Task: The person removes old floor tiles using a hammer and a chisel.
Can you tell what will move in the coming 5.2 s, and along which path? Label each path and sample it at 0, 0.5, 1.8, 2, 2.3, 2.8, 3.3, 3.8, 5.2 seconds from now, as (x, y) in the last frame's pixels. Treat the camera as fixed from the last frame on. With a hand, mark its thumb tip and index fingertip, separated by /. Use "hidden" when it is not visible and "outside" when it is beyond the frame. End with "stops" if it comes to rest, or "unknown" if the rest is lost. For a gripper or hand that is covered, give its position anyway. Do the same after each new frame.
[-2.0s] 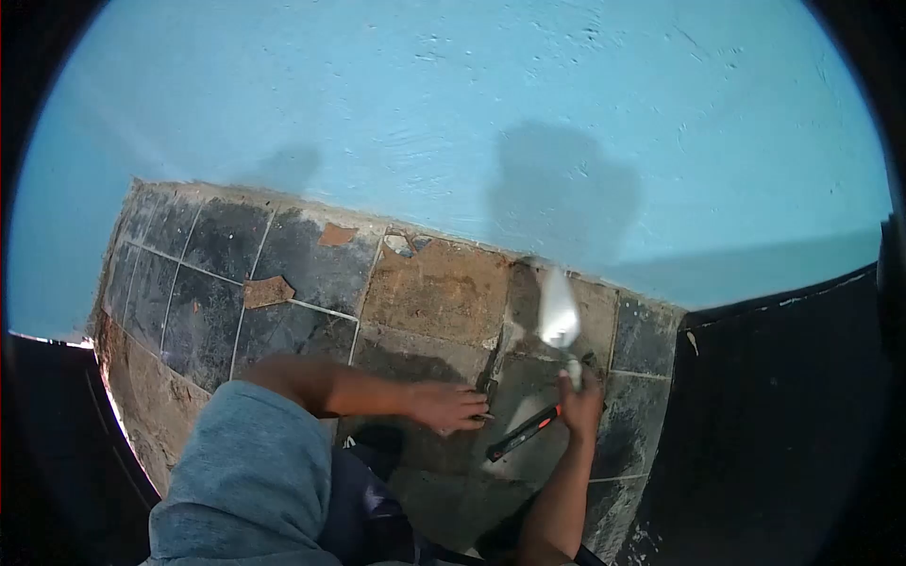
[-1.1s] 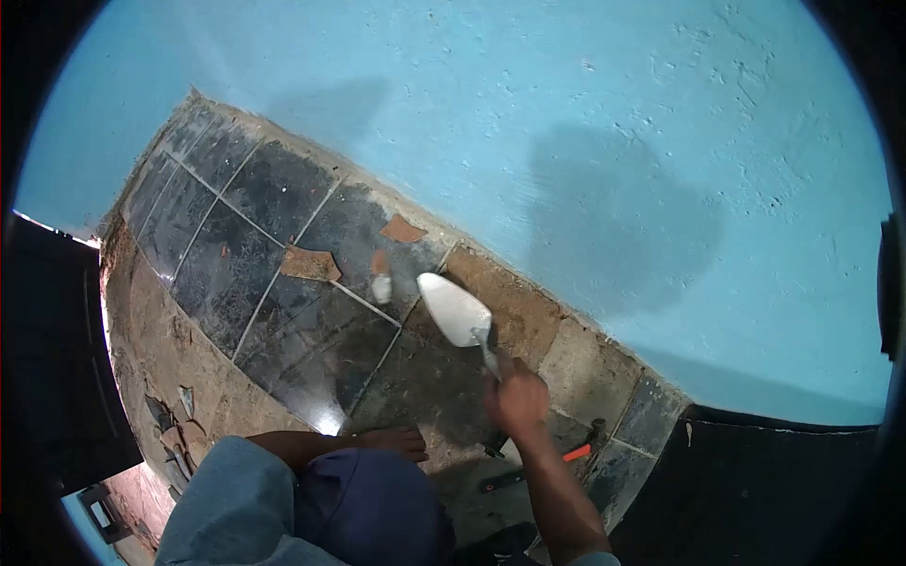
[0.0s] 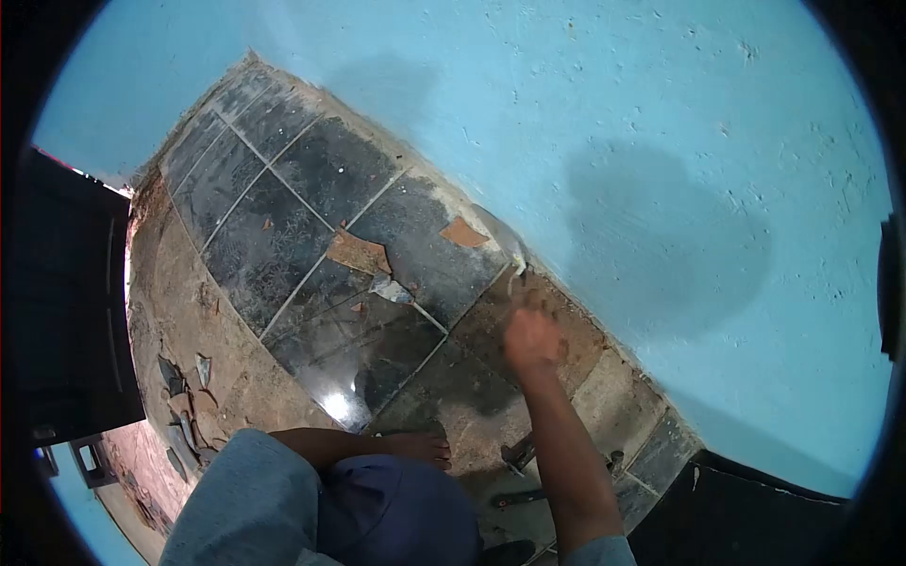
steel trowel: (510, 252) (304, 403) (490, 382) (482, 403) stops
claw hammer with orange and black handle: (609, 471) (609, 471) (609, 471) (609, 471) (602, 487) (594, 484) (591, 482) (591, 481) (622, 373)
chisel with round hand guard: (520, 453) (520, 453) (520, 453) (520, 453) (533, 437) (525, 429) (511, 323) (513, 300) (557, 264)
large brown tile shard: (358, 253) (246, 311) hidden hidden hidden hidden hidden hidden hidden
left hand: (429, 477)/(450, 463) (431, 475)/(449, 463) (425, 482)/(443, 476) (419, 494)/(435, 492) (511, 469)/(524, 470) (521, 445)/(541, 449) (526, 336)/(537, 314) (527, 317)/(539, 292) (553, 295)/(559, 274)
right hand: (523, 315)/(521, 282) (336, 413)/(335, 409) (475, 444)/(490, 429) (521, 464)/(529, 459) (561, 491)/(572, 495) (553, 485)/(566, 491) (550, 485)/(566, 492) (557, 486)/(566, 490) (590, 393)/(598, 395)

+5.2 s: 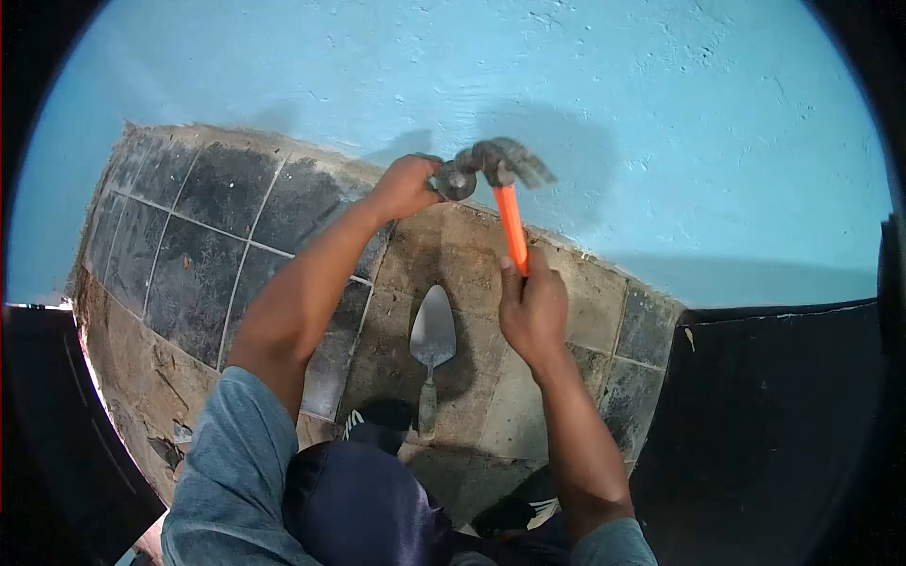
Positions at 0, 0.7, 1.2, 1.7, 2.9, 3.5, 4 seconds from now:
claw hammer with orange and black handle: (510, 215) (505, 281) (578, 391) (595, 438) (590, 441) (585, 444) (665, 363)
chisel with round hand guard: (449, 181) (419, 197) (511, 341) (588, 368) (561, 294) (563, 284) (567, 277)
left hand: (445, 201)/(443, 181) (428, 211)/(429, 190) (492, 331)/(531, 330) (585, 373)/(601, 365) (571, 301)/(584, 286) (577, 293)/(586, 278) (564, 292)/(581, 269)
right hand: (508, 264)/(518, 265) (499, 317)/(509, 324) (581, 414)/(588, 414) (590, 461)/(593, 454) (581, 451)/(585, 455) (575, 453)/(576, 452) (653, 372)/(663, 355)

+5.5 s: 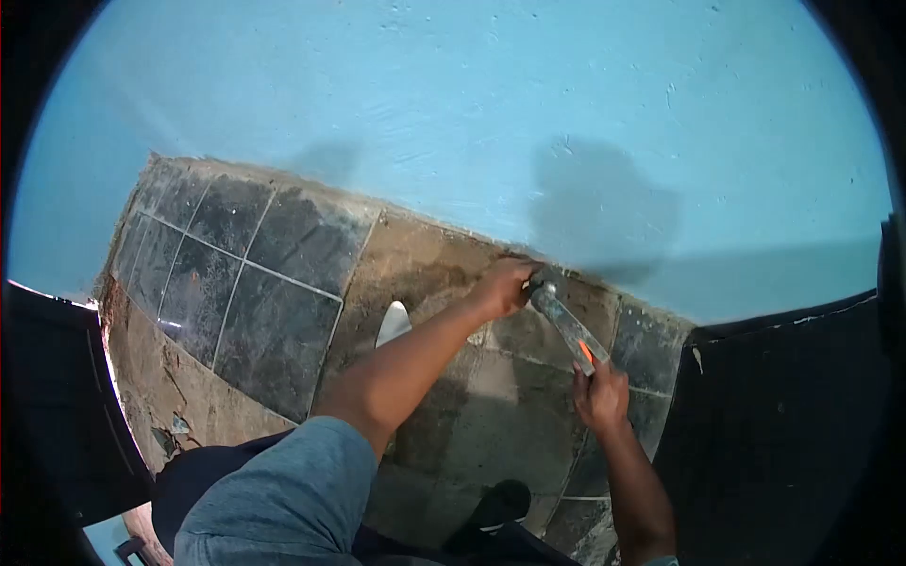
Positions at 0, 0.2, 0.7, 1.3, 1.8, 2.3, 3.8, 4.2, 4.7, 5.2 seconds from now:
claw hammer with orange and black handle: (583, 348) (629, 416) (587, 378) (617, 381) (644, 405) (622, 382) (596, 371) (589, 403) (654, 449) (582, 398)
chisel with round hand guard: (539, 284) (540, 286) (541, 310) (551, 311) (555, 316) (558, 304) (556, 300) (537, 305) (540, 301) (529, 305)
left hand: (530, 287)/(543, 268) (529, 289)/(549, 267) (533, 318)/(553, 297) (547, 316)/(559, 296) (546, 320)/(567, 299) (550, 311)/(566, 284) (543, 311)/(565, 287) (536, 309)/(545, 290) (529, 309)/(546, 284) (522, 312)/(538, 290)
right hand: (582, 375)/(590, 363) (601, 393)/(607, 388) (582, 396)/(590, 383) (610, 391)/(611, 379) (630, 413)/(626, 406) (611, 389)/(611, 378) (594, 395)/(597, 392) (584, 415)/(587, 411) (620, 434)/(623, 415) (576, 409)/(582, 398)

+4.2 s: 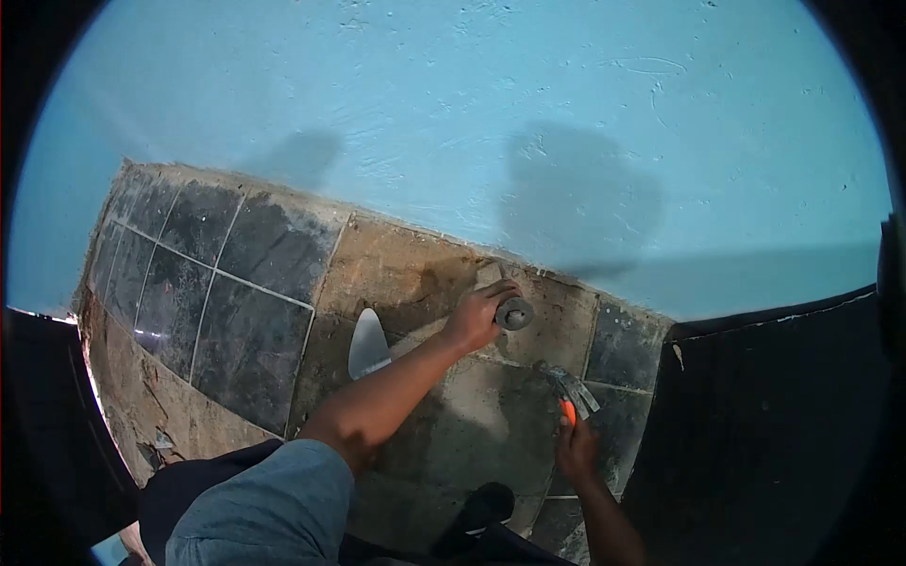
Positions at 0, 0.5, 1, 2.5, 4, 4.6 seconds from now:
claw hammer with orange and black handle: (568, 406) (636, 453) (560, 402) (604, 444) (557, 433) (592, 435)
chisel with round hand guard: (511, 310) (515, 306) (503, 310) (499, 299) (514, 344) (565, 324)
left hand: (511, 314)/(519, 295) (503, 314)/(520, 289) (496, 317)/(512, 294) (488, 306)/(504, 280) (503, 350)/(528, 328) (553, 328)/(576, 308)
right hand: (563, 419)/(567, 414) (601, 438)/(603, 420) (555, 414)/(561, 402) (556, 415)/(564, 398) (554, 442)/(557, 443) (587, 445)/(582, 447)

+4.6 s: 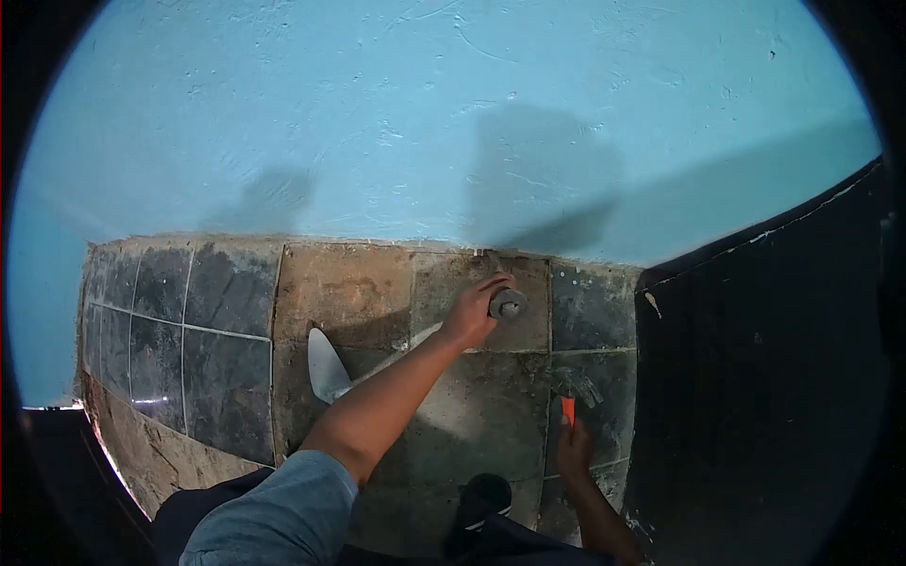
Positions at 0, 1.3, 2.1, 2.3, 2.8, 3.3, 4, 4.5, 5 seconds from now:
claw hammer with orange and black handle: (569, 408) (582, 394) (589, 332) (643, 347) (607, 341) (581, 346) (570, 408) (649, 399) (580, 383)
chisel with round hand guard: (505, 300) (530, 301) (526, 284) (534, 283) (530, 289) (533, 281) (504, 321) (502, 298) (498, 319)
left hand: (494, 307)/(512, 281) (514, 312)/(534, 280) (518, 297)/(535, 261) (515, 298)/(531, 266) (511, 302)/(529, 272) (514, 288)/(531, 262) (492, 336)/(511, 304) (497, 309)/(509, 282) (488, 335)/(505, 306)
right hand: (565, 419)/(563, 422) (578, 405)/(576, 411) (580, 345)/(579, 350) (631, 361)/(619, 364) (600, 353)/(599, 356) (571, 356)/(571, 361) (565, 419)/(563, 427) (637, 409)/(624, 401) (574, 393)/(573, 401)

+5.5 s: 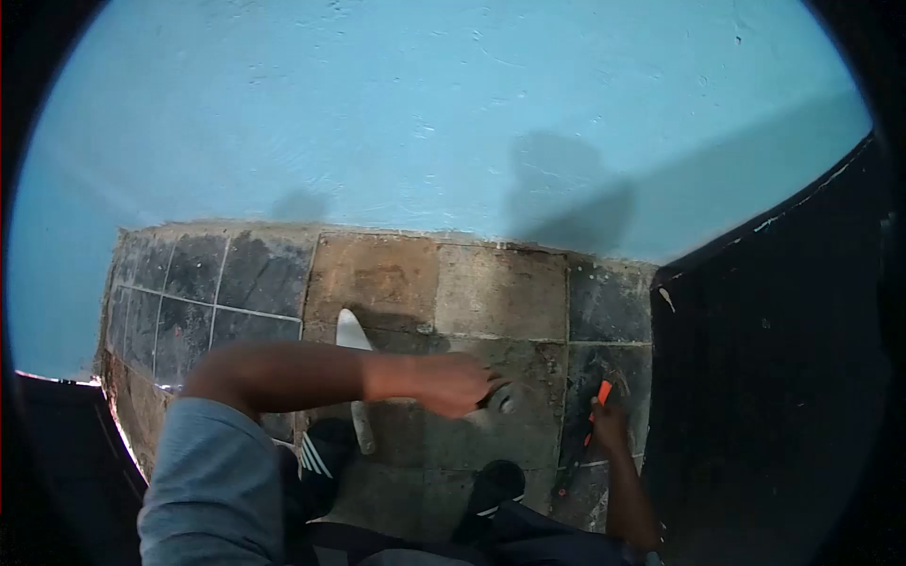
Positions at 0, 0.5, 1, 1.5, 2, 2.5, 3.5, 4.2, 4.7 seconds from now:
steel trowel: (354, 344) (354, 344) (376, 335) (527, 292) (516, 305) (383, 296) (313, 269) (334, 255) (323, 304)
chisel with round hand guard: (498, 398) (328, 430) (329, 440) (335, 442) stops
left hand: (474, 406)/(496, 381) (325, 452)/(330, 434) (329, 461)/(330, 462) (331, 459)/(329, 461) (334, 458)/(337, 452) stops
right hand: (593, 404)/(597, 413) (409, 422)/(429, 416) (394, 401)/(410, 387) (519, 332)/(529, 333) (499, 349)/(515, 340) (381, 359)/(401, 343) (312, 328)/(328, 301) (389, 277)/(370, 267) (380, 357)/(356, 333)

